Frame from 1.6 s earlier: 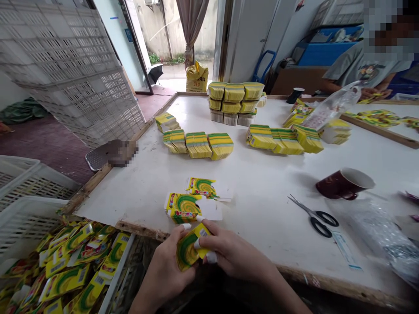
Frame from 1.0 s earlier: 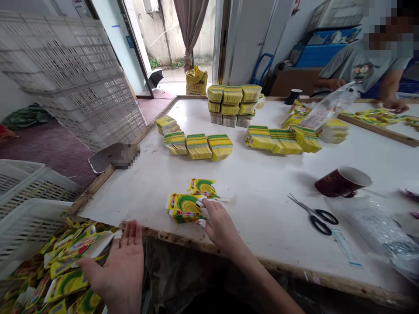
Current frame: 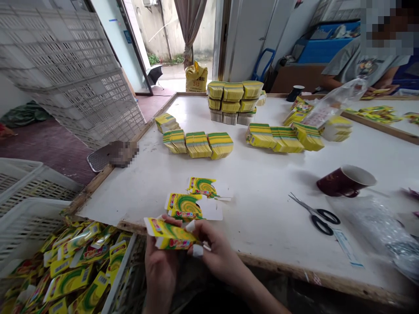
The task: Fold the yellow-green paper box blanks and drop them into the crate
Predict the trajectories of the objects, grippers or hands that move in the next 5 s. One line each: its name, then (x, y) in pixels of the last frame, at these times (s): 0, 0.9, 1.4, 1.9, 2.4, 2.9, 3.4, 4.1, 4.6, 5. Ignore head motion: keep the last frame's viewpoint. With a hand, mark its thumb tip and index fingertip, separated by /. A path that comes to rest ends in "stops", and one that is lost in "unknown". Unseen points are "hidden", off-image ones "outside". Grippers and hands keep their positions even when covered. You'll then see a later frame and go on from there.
yellow-green paper box: (174, 235) (209, 248) (192, 248) (194, 247) (193, 241) hidden hidden hidden hidden hidden
yellow-green paper box: (189, 206) (189, 206) (189, 206) (189, 206) (189, 206) (185, 206) (182, 208) (146, 236) (158, 235) (172, 225)
left hand: (157, 245)/(166, 222) (208, 260)/(200, 226) (204, 260)/(195, 228) (193, 260)/(190, 224) (196, 254)/(191, 219) (82, 260)/(120, 230) (147, 231)/(153, 222) (138, 241)/(161, 217) (137, 249)/(168, 221) (161, 227)/(162, 220)
right hand: (186, 249)/(187, 237) (202, 236)/(196, 215) (194, 258)/(181, 227) (209, 258)/(189, 254) (201, 257)/(190, 227) (205, 219)/(194, 204) (204, 219)/(195, 201) (181, 257)/(175, 223) (182, 255)/(181, 233) (204, 228)/(194, 228)

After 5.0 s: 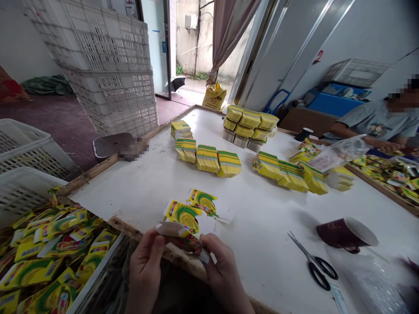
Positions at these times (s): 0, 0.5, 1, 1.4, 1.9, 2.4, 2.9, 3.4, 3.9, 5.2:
yellow-green paper box: (181, 238) (189, 246) (199, 260) (191, 255) (191, 257) (81, 226) hidden hidden hidden hidden
yellow-green paper box: (187, 215) (187, 215) (187, 215) (187, 215) (187, 215) (185, 217) (184, 219) (155, 246) (182, 244) (193, 270)
left hand: (161, 235)/(161, 227) (197, 267)/(187, 226) (192, 274)/(200, 245) (191, 258)/(187, 231) (191, 274)/(190, 240) (69, 241)/(114, 215) (134, 229)/(149, 224) (133, 241)/(158, 232) (167, 243)/(169, 233) (194, 284)/(196, 246)
right hand: (202, 248)/(193, 244) (204, 255)/(214, 218) (197, 244)/(189, 226) (197, 257)/(188, 230) (200, 274)/(189, 265) (199, 238)/(197, 216) (200, 239)/(199, 213) (162, 299)/(166, 254) (197, 252)/(194, 254) (185, 293)/(182, 239)

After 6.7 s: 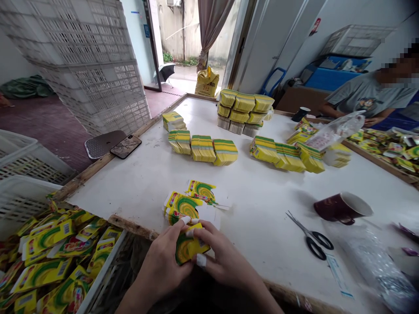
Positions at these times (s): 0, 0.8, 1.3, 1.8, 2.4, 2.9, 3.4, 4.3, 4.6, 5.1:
yellow-green paper box: (185, 207) (184, 210) (160, 235) (178, 234) (190, 240) (200, 261) (191, 243) (104, 264) (68, 272) (68, 272)
yellow-green paper box: hidden hidden (186, 207) (186, 207) (186, 207) (186, 207) (186, 207) (184, 209) (182, 209) (164, 238)
left hand: (189, 253)/(188, 220) (120, 228)/(144, 218) (142, 234)/(164, 216) (168, 234)/(169, 225) (198, 260)/(189, 222) (199, 266)/(198, 236) (189, 250)/(184, 225) unknown
right hand: (196, 260)/(187, 238) (201, 229)/(196, 204) (180, 267)/(179, 228) (186, 247)/(188, 241) (204, 248)/(214, 210) (200, 251)/(192, 218) (205, 247)/(192, 221) (202, 225)/(196, 205) (201, 228)/(196, 205) (191, 253)/(188, 217)

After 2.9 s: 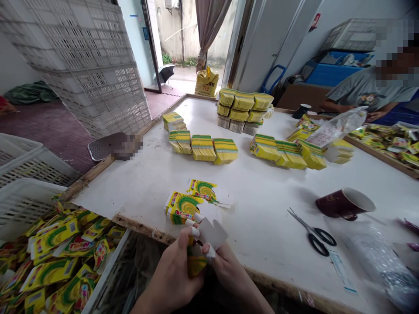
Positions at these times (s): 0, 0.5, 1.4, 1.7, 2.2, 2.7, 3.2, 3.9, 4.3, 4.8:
yellow-green paper box: (199, 253) (191, 237) (111, 256) (76, 265) stops
yellow-green paper box: (186, 207) (186, 207) (185, 207) (183, 207) (165, 234) (175, 231) (182, 252) (202, 255) (196, 246) (194, 249)
left hand: (201, 263)/(199, 233) (191, 247)/(185, 222) unknown
right hand: (201, 247)/(193, 216) (206, 244)/(193, 219) (203, 223)/(197, 204) (203, 226)/(197, 204) (193, 250)/(189, 215) (184, 252)/(185, 231) (201, 253)/(188, 253) (202, 243)/(195, 219) (203, 250)/(189, 224) (202, 268)/(193, 251)

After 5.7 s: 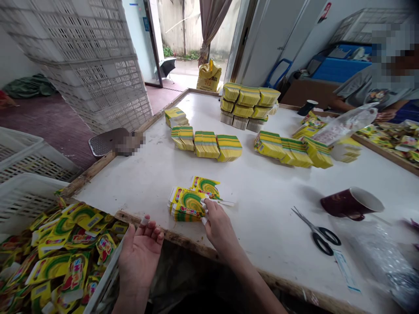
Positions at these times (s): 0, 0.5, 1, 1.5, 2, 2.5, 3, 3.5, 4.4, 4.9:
yellow-green paper box: (189, 202) (176, 223) (159, 234) (182, 228) (199, 242) (206, 255) (197, 244) (193, 242) hidden hidden
yellow-green paper box: hidden (192, 202) (192, 202) (192, 202) (192, 202) (192, 202) (192, 202) (192, 202) (188, 205) (163, 241)
left hand: (133, 225)/(146, 218) (142, 236)/(160, 215) (131, 230)/(160, 220) (156, 225)/(169, 216) (202, 255)/(197, 225) (204, 262)/(207, 235) (195, 253)/(192, 224) (194, 256)/(190, 221) (130, 231)/(150, 219) (138, 241)/(164, 224)
right hand: (208, 220)/(200, 202) (197, 244)/(194, 213) (179, 271)/(174, 239) (201, 234)/(199, 238) (212, 242)/(215, 213) (206, 241)/(195, 221) (205, 250)/(191, 225) (200, 258)/(193, 234) (202, 222)/(202, 198) (171, 277)/(175, 239)

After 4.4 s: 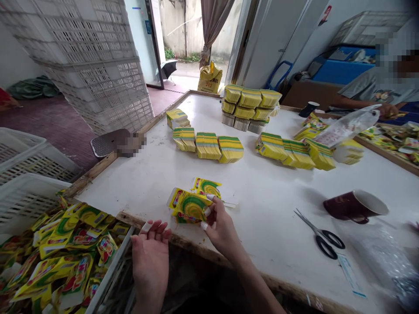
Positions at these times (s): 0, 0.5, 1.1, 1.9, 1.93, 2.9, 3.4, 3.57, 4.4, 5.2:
yellow-green paper box: (191, 207) (167, 242) (192, 253) (203, 251) (203, 250) (191, 240) (184, 242) (96, 246) (94, 276) (94, 276)
yellow-green paper box: hidden (192, 204) (192, 204) (192, 204) (192, 204) (192, 204) (192, 204) (190, 204) (154, 244) (193, 249)
left hand: (133, 232)/(152, 220) (141, 242)/(167, 225) (192, 279)/(188, 217) (204, 267)/(203, 232) (204, 266)/(203, 231) (195, 249)/(186, 221) (183, 251)/(169, 222) (87, 254)/(106, 221) (128, 249)/(161, 227) (198, 284)/(189, 222)
right hand: (204, 223)/(204, 199) (174, 279)/(178, 240) (207, 248)/(195, 254) (201, 253)/(195, 218) (199, 257)/(194, 220) (203, 247)/(190, 240) (194, 252)/(196, 216) (204, 224)/(204, 203) (172, 281)/(177, 236) (212, 245)/(203, 252)

